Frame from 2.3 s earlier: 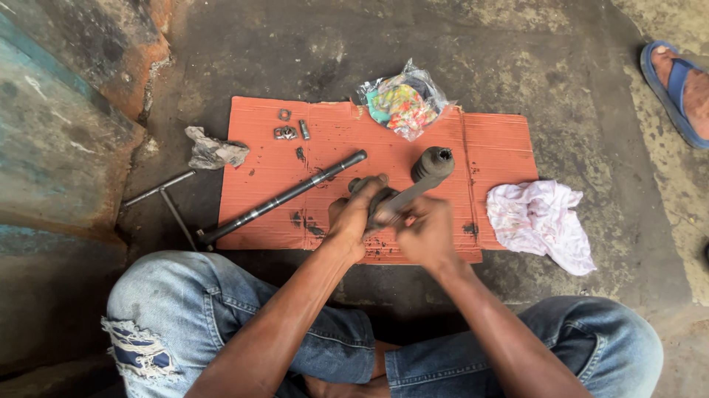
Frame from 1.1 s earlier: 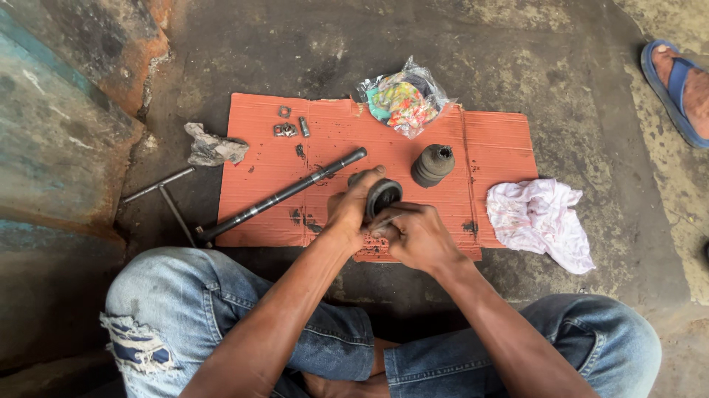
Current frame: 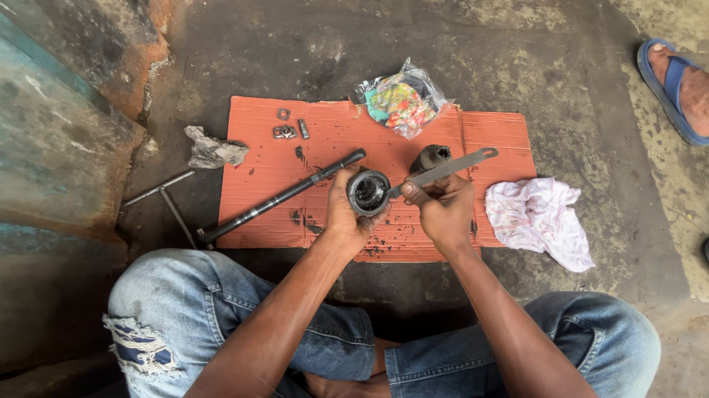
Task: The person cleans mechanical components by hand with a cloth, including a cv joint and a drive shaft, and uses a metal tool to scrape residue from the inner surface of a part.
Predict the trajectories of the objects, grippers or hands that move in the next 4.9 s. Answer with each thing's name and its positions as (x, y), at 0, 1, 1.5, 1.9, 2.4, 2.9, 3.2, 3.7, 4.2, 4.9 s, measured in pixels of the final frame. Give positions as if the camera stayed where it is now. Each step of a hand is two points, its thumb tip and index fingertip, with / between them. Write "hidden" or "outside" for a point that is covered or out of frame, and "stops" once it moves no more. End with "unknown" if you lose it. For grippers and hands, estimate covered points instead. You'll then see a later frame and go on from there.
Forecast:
flat metal hacksaw blade: (443, 170) (432, 181) (438, 181) (446, 172) (413, 186) (408, 193) (417, 188) (424, 170) (413, 177) (425, 168)
left hand: (352, 166)/(367, 179) (337, 165)/(356, 175) (339, 168)/(358, 178) (356, 172)/(370, 182) (364, 177)/(370, 185) (366, 178)/(365, 187) (368, 180)/(359, 186) (367, 184)/(354, 179) (369, 187)/(358, 178) (366, 183)/(352, 174)
right hand: (399, 194)/(398, 191) (390, 197)/(390, 195) (392, 202)/(389, 201) (410, 178)/(409, 178) (385, 203)/(386, 196) (381, 204)/(384, 200) (386, 200)/(386, 197) (394, 189)/(395, 200) (386, 198)/(387, 206) (394, 193)/(396, 205)

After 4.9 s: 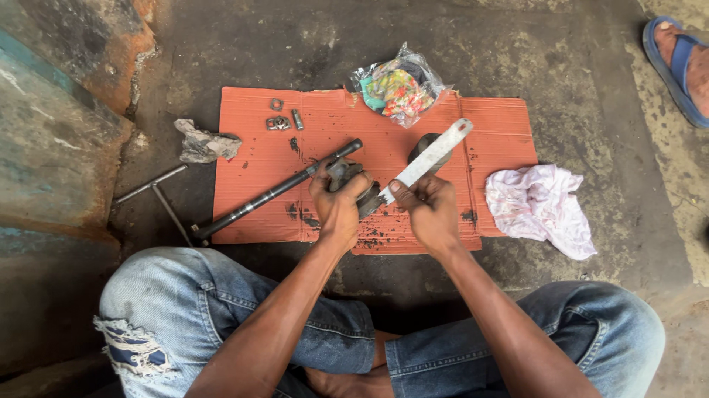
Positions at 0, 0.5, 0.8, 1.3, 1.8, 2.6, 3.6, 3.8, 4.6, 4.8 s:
flat metal hacksaw blade: (425, 161) (427, 160) (435, 156) (426, 162) (437, 164) (416, 175) (443, 163) (415, 173) (421, 167) (425, 164)
left hand: (365, 177)/(350, 168) (364, 178)/(357, 166) (361, 181)/(357, 161) (362, 181)/(362, 159) (367, 171)/(359, 154) (366, 170)/(351, 158) (361, 173)/(360, 156) (368, 168)/(353, 159) (366, 169)/(349, 163) (363, 167)/(348, 164)
right hand: (393, 186)/(396, 199) (397, 180)/(395, 191) (401, 178)/(396, 187) (396, 182)/(390, 189) (403, 177)/(397, 184) (383, 189)/(384, 197) (404, 176)/(398, 185) (384, 188)/(378, 192) (386, 186)/(386, 186) (388, 187)/(389, 190)

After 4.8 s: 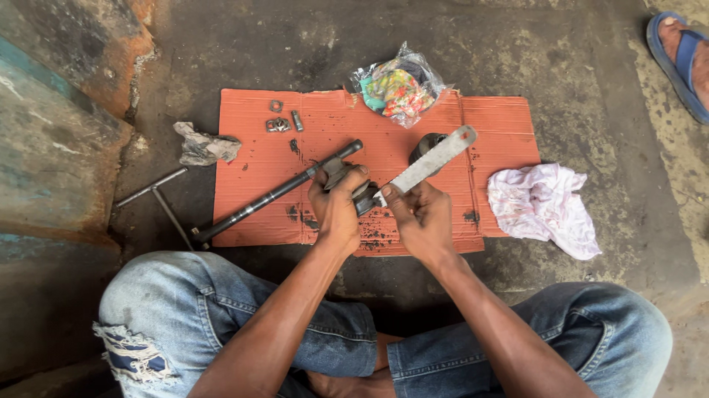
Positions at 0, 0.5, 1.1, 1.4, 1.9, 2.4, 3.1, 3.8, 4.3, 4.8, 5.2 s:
flat metal hacksaw blade: (425, 166) (417, 171) (425, 162) (413, 166) (442, 156) (426, 164) (419, 167) (414, 176) (416, 181) (431, 181) (417, 191)
left hand: (363, 170)/(348, 167) (364, 171)/(348, 169) (366, 173)/(350, 171) (370, 174)/(353, 171) (361, 169)/(358, 163) (364, 172)/(354, 159) (375, 180)/(365, 167) (370, 175)/(354, 163) (364, 174)/(348, 165) (359, 171)/(346, 169) (354, 169)/(341, 174)
right hand: (389, 190)/(390, 193) (386, 194)/(384, 193) (386, 192)/(387, 193) (381, 197)/(381, 194) (401, 183)/(396, 188) (387, 187)/(384, 192) (383, 199)/(379, 195) (379, 196)/(375, 193) (376, 194)/(375, 194) (384, 194)/(381, 193) (378, 195)/(375, 195)

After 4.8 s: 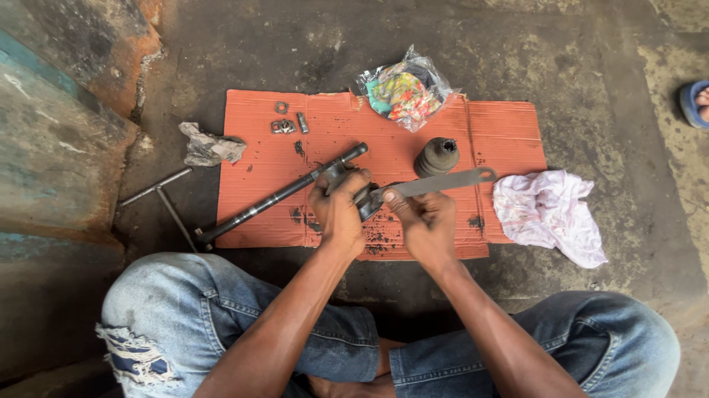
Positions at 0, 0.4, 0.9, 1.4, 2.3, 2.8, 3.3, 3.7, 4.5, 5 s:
flat metal hacksaw blade: (434, 185) (420, 194) (439, 188) (437, 177) (441, 169) (445, 167) (439, 168) (447, 165) (428, 172) (433, 169)
left hand: (362, 174)/(349, 172) (356, 172)/(344, 177) (355, 171)/(349, 173) (355, 171)/(352, 162) (366, 175)/(356, 157) (369, 174)/(356, 159) (373, 176)/(356, 161) (371, 174)/(353, 163) (377, 175)/(358, 166) (366, 168)/(347, 160)
right hand: (386, 197)/(384, 196) (381, 199)/(377, 198) (386, 194)/(383, 201) (388, 190)/(388, 195) (392, 195)/(386, 198) (391, 195)/(388, 197) (394, 191)/(401, 200) (394, 194)/(393, 195) (386, 202)/(387, 198) (383, 202)/(384, 199)

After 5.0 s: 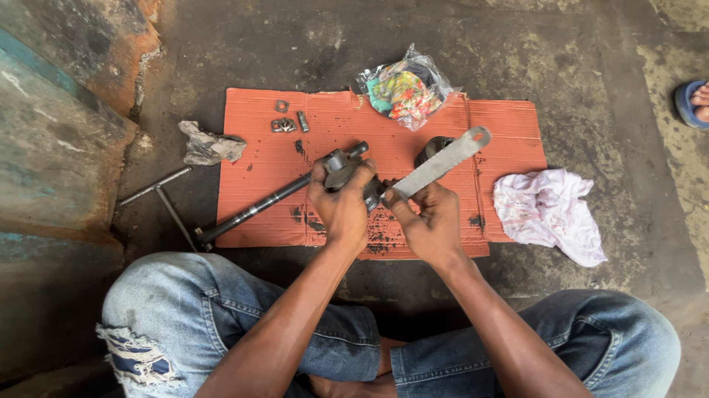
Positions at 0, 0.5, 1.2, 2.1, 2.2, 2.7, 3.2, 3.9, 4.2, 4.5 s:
left hand: (368, 165)/(348, 157) (371, 170)/(356, 164) (375, 172)/(365, 154) (373, 172)/(361, 164) (372, 173)/(361, 164) (374, 172)/(360, 164) (372, 174)/(364, 166) (364, 172)/(362, 156) (368, 172)/(354, 161) (364, 168)/(349, 157)
right hand: (384, 200)/(385, 197) (390, 193)/(389, 192) (394, 189)/(389, 187) (386, 196)/(385, 192) (386, 195)/(386, 192) (390, 194)/(388, 191) (388, 200)/(387, 196) (393, 190)/(389, 188) (379, 199)/(376, 193) (389, 194)/(385, 192)

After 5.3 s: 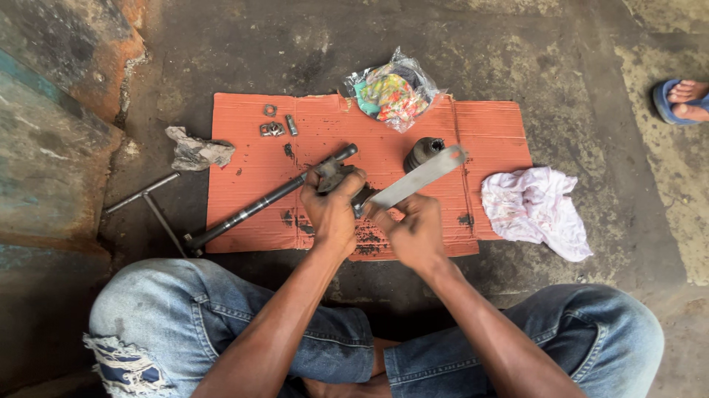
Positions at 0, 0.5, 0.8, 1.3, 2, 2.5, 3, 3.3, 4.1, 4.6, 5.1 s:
dark CV joint with rubber boot: (343, 186) (342, 185) (347, 188) (347, 188) (349, 187) (352, 185) (356, 190) stops
flat metal hacksaw blade: (413, 180) (418, 178) (433, 170) (434, 173) (422, 180) (447, 170) (433, 157) (423, 158) (420, 164) (422, 161) (426, 158)
left hand: (362, 173)/(341, 169) (359, 174)/(340, 167) (357, 175)/(342, 168) (353, 179)/(350, 161) (353, 179)/(356, 162) (354, 181)/(359, 157) (359, 200)/(365, 152) (368, 193)/(371, 162) (373, 194)/(366, 173) (375, 185)/(362, 165) (376, 184)/(363, 169)
right hand: (377, 204)/(374, 198) (371, 203)/(370, 199) (381, 196)/(381, 195) (379, 197)/(377, 194) (371, 199)/(369, 195) (400, 185)/(400, 183) (400, 179)/(396, 186) (389, 181)/(384, 186) stops

